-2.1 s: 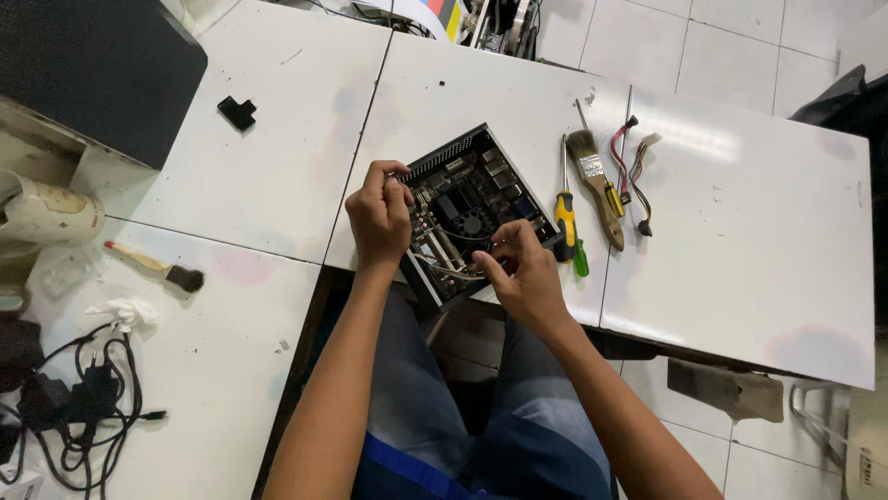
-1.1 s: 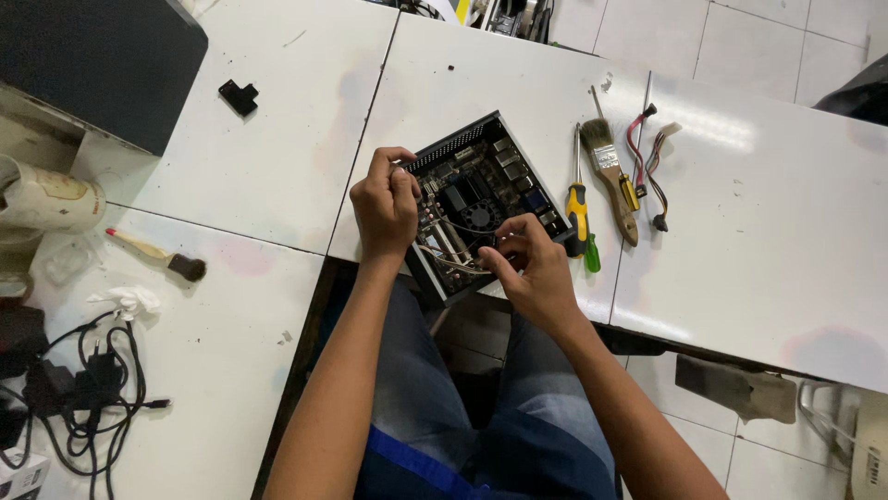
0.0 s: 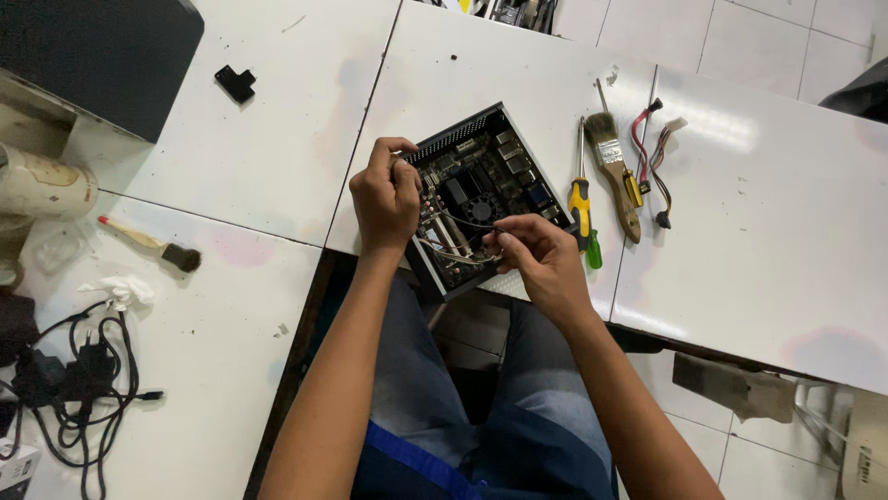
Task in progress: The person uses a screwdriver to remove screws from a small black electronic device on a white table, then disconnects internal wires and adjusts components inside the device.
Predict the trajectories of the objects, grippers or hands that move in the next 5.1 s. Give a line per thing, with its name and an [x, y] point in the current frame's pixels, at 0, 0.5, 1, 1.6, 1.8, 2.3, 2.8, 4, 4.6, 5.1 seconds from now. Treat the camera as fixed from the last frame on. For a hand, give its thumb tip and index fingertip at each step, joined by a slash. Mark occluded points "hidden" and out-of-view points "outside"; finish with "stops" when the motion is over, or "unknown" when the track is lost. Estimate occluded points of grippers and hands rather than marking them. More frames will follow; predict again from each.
left hand: [399, 163]/[416, 156] [399, 161]/[415, 155] [405, 162]/[420, 163] [406, 159]/[421, 164] [404, 160]/[420, 164] [396, 160]/[413, 151] [396, 162]/[411, 149] [397, 159]/[413, 148] [395, 159]/[401, 152] [392, 171]/[399, 162]
right hand: [500, 236]/[494, 225] [516, 234]/[516, 214] [511, 240]/[513, 229] [519, 238]/[519, 228] [519, 237]/[520, 228] [516, 240]/[515, 229] [510, 243]/[509, 232] [504, 246]/[502, 238] [505, 246]/[502, 237] [507, 231]/[506, 222]

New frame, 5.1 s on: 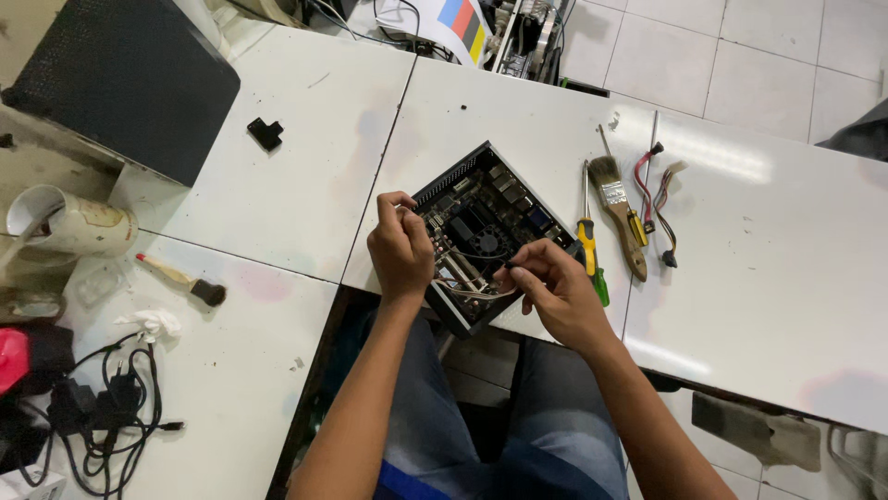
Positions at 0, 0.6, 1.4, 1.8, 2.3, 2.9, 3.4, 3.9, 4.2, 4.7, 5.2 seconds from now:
thin internal wire with black connector: [495, 258] [474, 233] [485, 225] [487, 214] [488, 216] [482, 222] [481, 223] [478, 220] [477, 218] [468, 217] hidden
left hand: [404, 216]/[410, 207] [423, 212]/[431, 217] [436, 220]/[444, 214] [485, 228]/[476, 202] [482, 219]/[477, 202] [478, 220]/[476, 209] [475, 222]/[472, 213] [469, 219]/[469, 211] [469, 218]/[464, 208] [386, 170]/[393, 166] [372, 165]/[396, 166]
right hand: [512, 272]/[511, 263] [484, 231]/[483, 223] [488, 228]/[493, 224] [494, 220]/[494, 208] [498, 224]/[500, 214] [492, 230]/[494, 219] [488, 229]/[489, 219] [492, 224]/[493, 216] [490, 224]/[492, 216] [472, 214]/[469, 208] [415, 212]/[413, 213]

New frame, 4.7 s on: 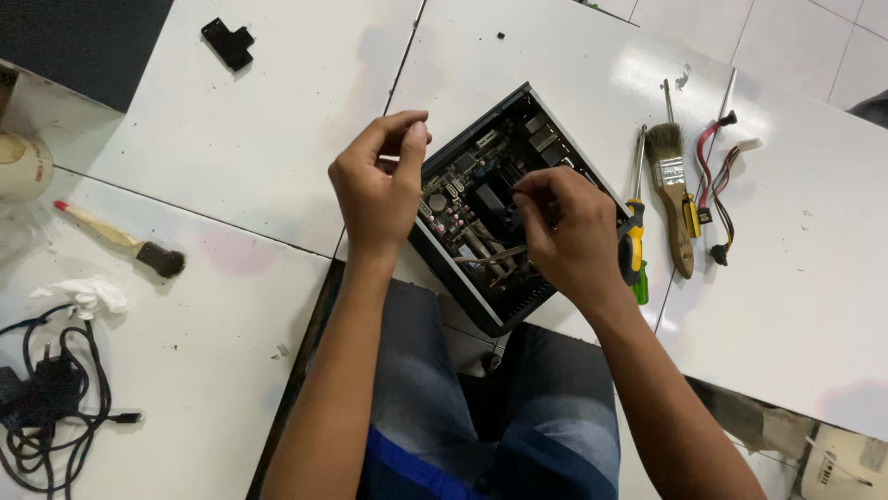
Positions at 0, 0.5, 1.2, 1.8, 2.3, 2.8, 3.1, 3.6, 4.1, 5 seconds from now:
open black mini PC case: [511, 208] [511, 208] [511, 208] [511, 208] [511, 208] [511, 208] [518, 205] [537, 225] [536, 225] [519, 209]
thin internal wire with black connector: [515, 194] hidden hidden hidden hidden hidden [463, 160] [490, 175] [483, 180] [512, 173]
left hand: [417, 123]/[424, 117] [395, 113]/[425, 114] [394, 121]/[425, 123] [408, 123]/[428, 128] [395, 117]/[428, 130] [390, 121]/[423, 133] [398, 131]/[424, 138] [438, 204]/[445, 197] [474, 148]/[476, 118] [467, 102]/[473, 90]
right hand: [520, 190]/[518, 183] [441, 177]/[438, 178] [452, 161]/[452, 164] [454, 165]/[451, 163] [464, 163]/[455, 172] [449, 158]/[450, 171] [471, 160]/[464, 162] [493, 174]/[493, 172] [487, 180]/[484, 176] [527, 173]/[527, 176]

